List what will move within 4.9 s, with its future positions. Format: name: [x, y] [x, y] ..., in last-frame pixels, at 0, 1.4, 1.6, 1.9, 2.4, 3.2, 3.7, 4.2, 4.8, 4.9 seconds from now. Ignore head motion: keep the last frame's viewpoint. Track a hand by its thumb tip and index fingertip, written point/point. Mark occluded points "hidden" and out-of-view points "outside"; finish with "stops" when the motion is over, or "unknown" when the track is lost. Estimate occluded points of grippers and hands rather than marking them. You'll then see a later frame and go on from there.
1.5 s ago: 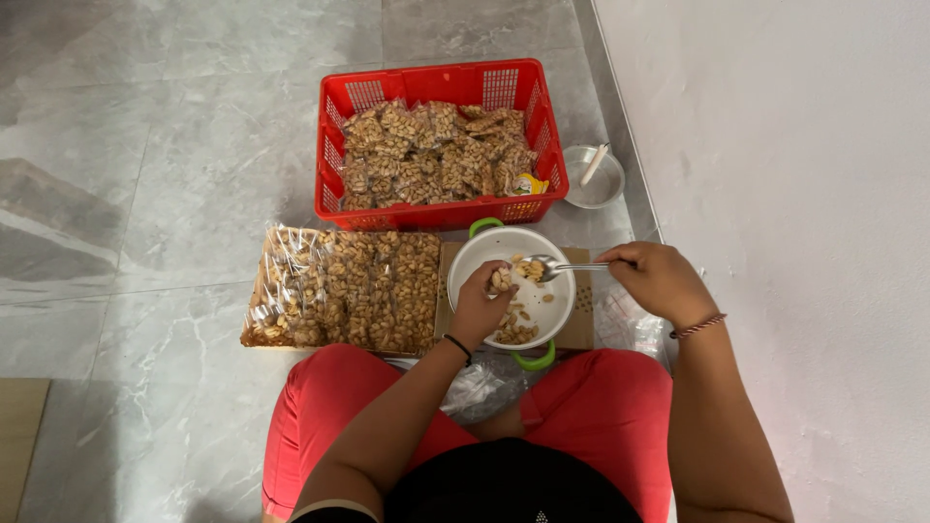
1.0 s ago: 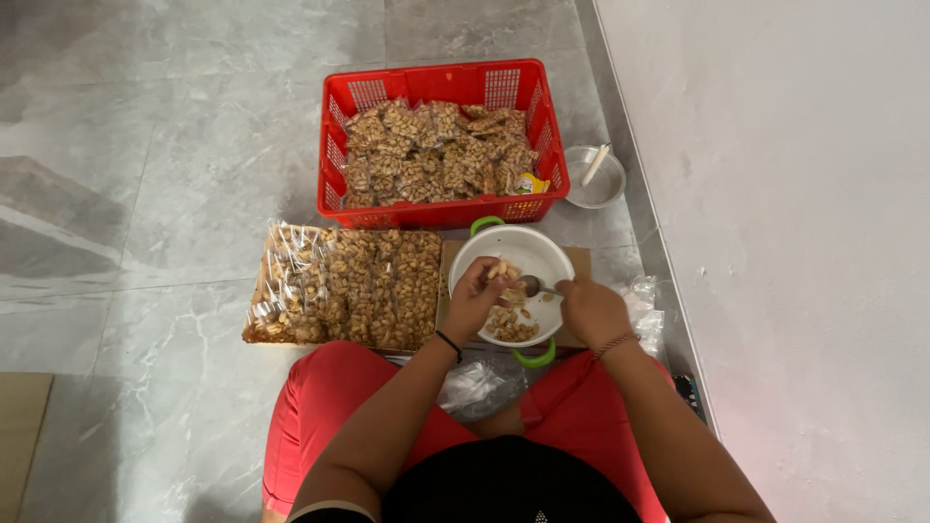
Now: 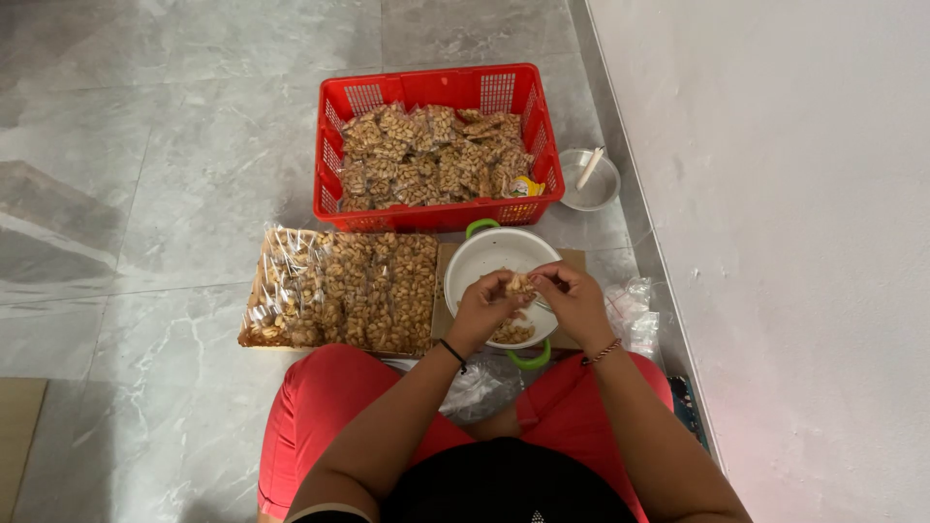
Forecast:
small clear plastic bag for nuts: [519, 288] [522, 303] [523, 306] [526, 298] [526, 294] [515, 291] [514, 299] [503, 305] [365, 306] [372, 313]
left hand: [525, 295]/[516, 279] [517, 292]/[521, 294] [517, 288]/[520, 287] [515, 289]/[516, 279] [538, 303]/[523, 264] [513, 282]/[518, 270] [511, 287]/[510, 285] [493, 289]/[494, 280] [371, 294]/[372, 285] [384, 305]/[387, 297]
right hand: [536, 278]/[530, 275] [529, 288]/[525, 289] [527, 293]/[527, 291] [534, 294]/[537, 270] [523, 290]/[526, 272] [519, 302]/[524, 291] [516, 304]/[518, 298] [508, 322]/[513, 290] [512, 321]/[512, 316] [514, 323]/[512, 317]

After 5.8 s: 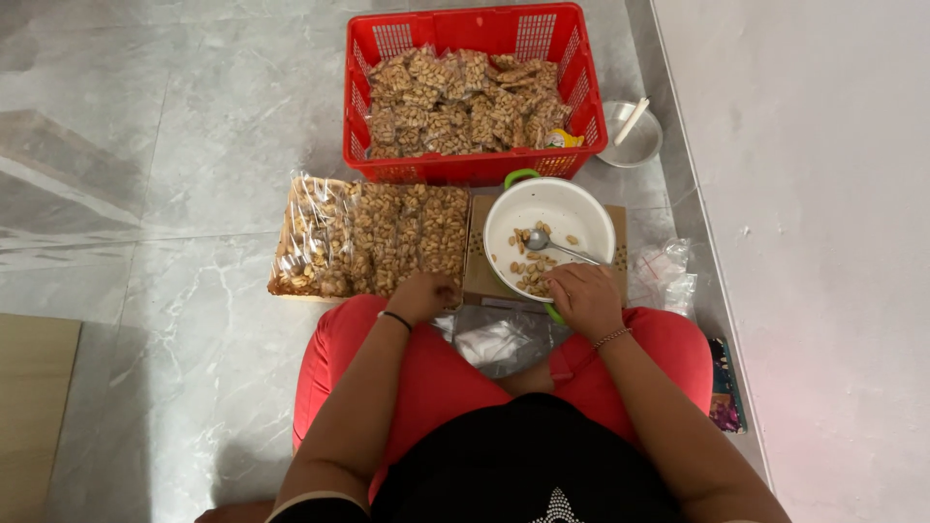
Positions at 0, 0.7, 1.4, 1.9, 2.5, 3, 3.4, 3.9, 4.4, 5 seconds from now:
small clear plastic bag for nuts: hidden hidden hidden hidden hidden hidden hidden [487, 322] [502, 281] [547, 271]
left hand: [447, 294]/[457, 291] [446, 283]/[438, 282] [413, 273]/[413, 274] [478, 309]/[481, 303] [491, 337]/[491, 333] [493, 337]/[501, 327] [479, 359]/[490, 342] [478, 327]/[476, 327] [493, 276]/[502, 269] [525, 267]/[527, 261]
right hand: [550, 279]/[548, 277] [548, 280]/[550, 280] [549, 279]/[548, 280] [548, 280]/[549, 278] [542, 310]/[539, 304] [512, 362]/[514, 354] [524, 371]/[524, 364] [526, 366]/[522, 359] [538, 329]/[521, 326] [571, 276]/[567, 285]

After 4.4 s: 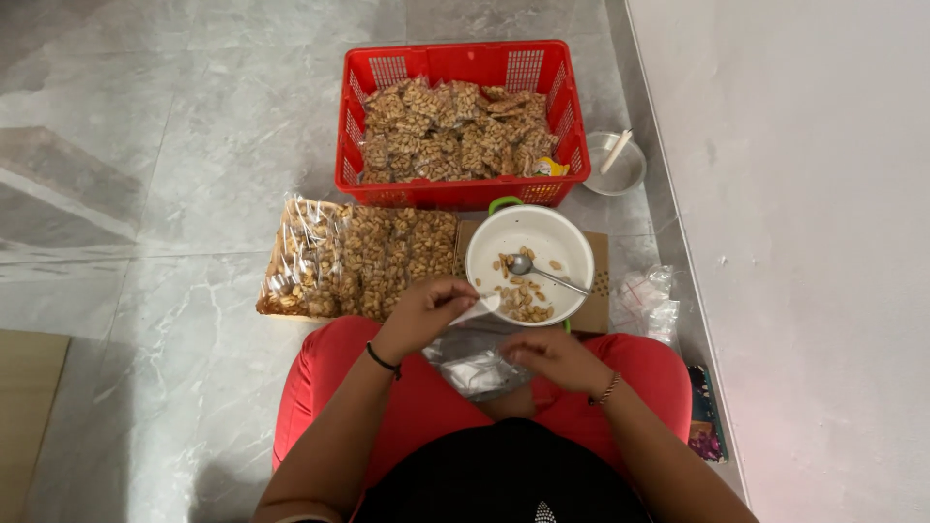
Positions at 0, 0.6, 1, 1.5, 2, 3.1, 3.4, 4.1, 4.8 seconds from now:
small clear plastic bag for nuts: [478, 307] [523, 298] [530, 301] [526, 318] [529, 319] [536, 324] stops
left hand: [470, 302]/[478, 295] [501, 293]/[503, 288] [504, 293]/[505, 296] [528, 305]/[524, 310] [535, 305]/[530, 312] [542, 315]/[536, 313] [537, 317]/[538, 315] [533, 321]/[529, 327] [526, 315]/[520, 325]
right hand: [514, 355]/[499, 351] [547, 303]/[543, 312] [558, 295]/[561, 319] [518, 328]/[537, 314] [533, 320]/[534, 312] [537, 323]/[549, 330] [537, 327]/[551, 336] [530, 335]/[539, 342] [545, 328]/[534, 324]

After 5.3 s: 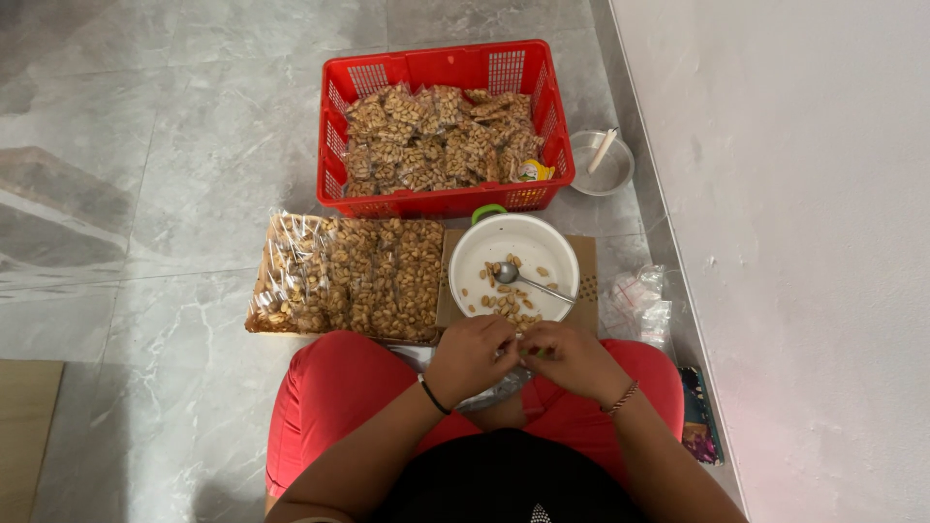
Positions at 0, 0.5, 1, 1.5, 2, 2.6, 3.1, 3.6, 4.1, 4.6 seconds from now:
metal spoon: [527, 282] [527, 282] [527, 282] [522, 279] [530, 252] [526, 261] [517, 313] [537, 288] [552, 273] [546, 289]
small clear plastic bag for nuts: [517, 347] [510, 351] [506, 349] [475, 324] [461, 315] [463, 314] [465, 312] [473, 293] [491, 290] [480, 285]
left hand: [515, 339]/[505, 349] [511, 352]/[528, 313] [514, 347]/[513, 325] [491, 322]/[478, 322] [475, 317]/[460, 314] [477, 318]/[462, 313] [481, 316]/[464, 311] [488, 298]/[468, 287] [515, 303]/[487, 277] [489, 284]/[488, 271]
right hand: [522, 360]/[520, 357] [516, 351]/[513, 341] [506, 355]/[511, 346] [525, 304]/[526, 291] [553, 264]/[535, 258] [552, 267]/[535, 264] [533, 309]/[516, 310] [576, 290]/[551, 285] [581, 274]/[568, 269] [569, 290]/[561, 290]

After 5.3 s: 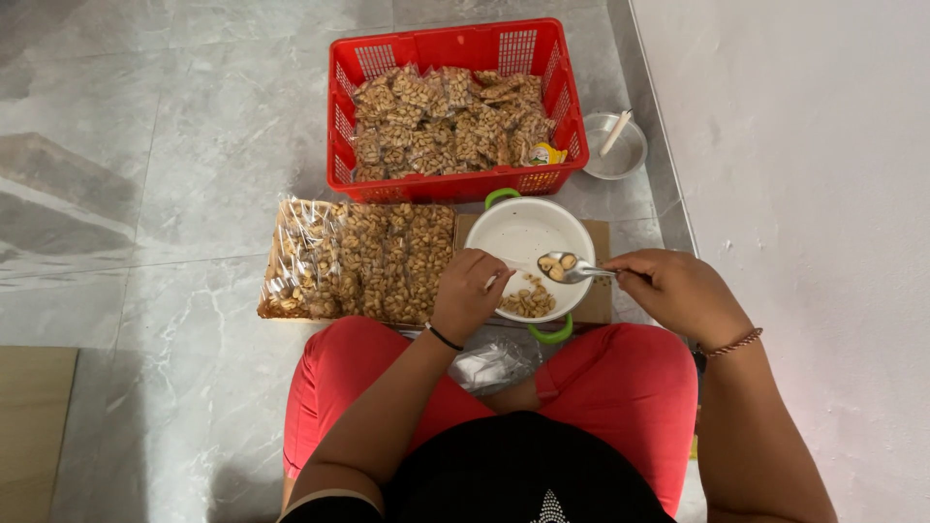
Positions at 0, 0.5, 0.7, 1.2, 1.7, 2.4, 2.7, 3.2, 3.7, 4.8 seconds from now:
metal spoon: [586, 270] [574, 277] [569, 284] [559, 287] [556, 284] [567, 287] [562, 281] [570, 252] [558, 296] [573, 264]
small clear plastic bag for nuts: [507, 278] [515, 282] [524, 292] [536, 297] [527, 289] [538, 290] [528, 289] [512, 278] [512, 279] [520, 275]
left hand: [511, 270]/[503, 275] [512, 270]/[506, 280] [520, 277]/[515, 283] [533, 291]/[540, 283] [526, 288]/[531, 269] [532, 299]/[539, 273] [531, 293]/[533, 270] [527, 272]/[518, 264] [529, 272]/[519, 264] [530, 279]/[525, 259]
right hand: [623, 275]/[607, 269] [609, 280]/[596, 276] [602, 287]/[593, 282] [575, 286]/[576, 294] [577, 286]/[571, 286] [597, 293]/[593, 302] [594, 283]/[587, 291] [591, 253]/[584, 257] [575, 285]/[557, 299] [604, 253]/[593, 261]

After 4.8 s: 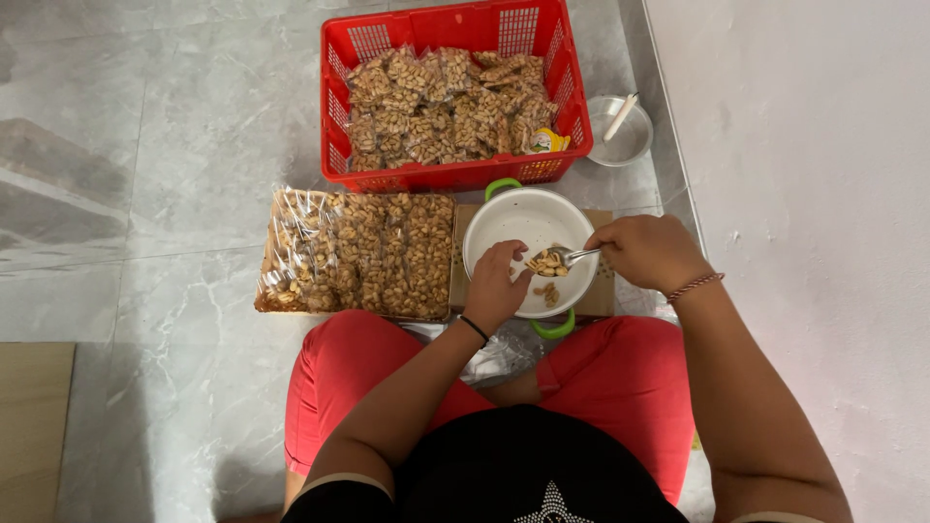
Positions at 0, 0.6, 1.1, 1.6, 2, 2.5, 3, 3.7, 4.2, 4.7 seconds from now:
metal spoon: [574, 256] [538, 266] [551, 258] [571, 238] [556, 291] [535, 268] [555, 285] [563, 251] stops
right hand: [606, 245]/[594, 253] [561, 272]/[564, 275] [583, 260]/[575, 271] [594, 239]/[590, 247] [577, 278]/[577, 288] [558, 265]/[541, 270] [579, 279]/[564, 281] [595, 247]/[582, 250] [586, 256]/[580, 265] [597, 249]/[584, 251]

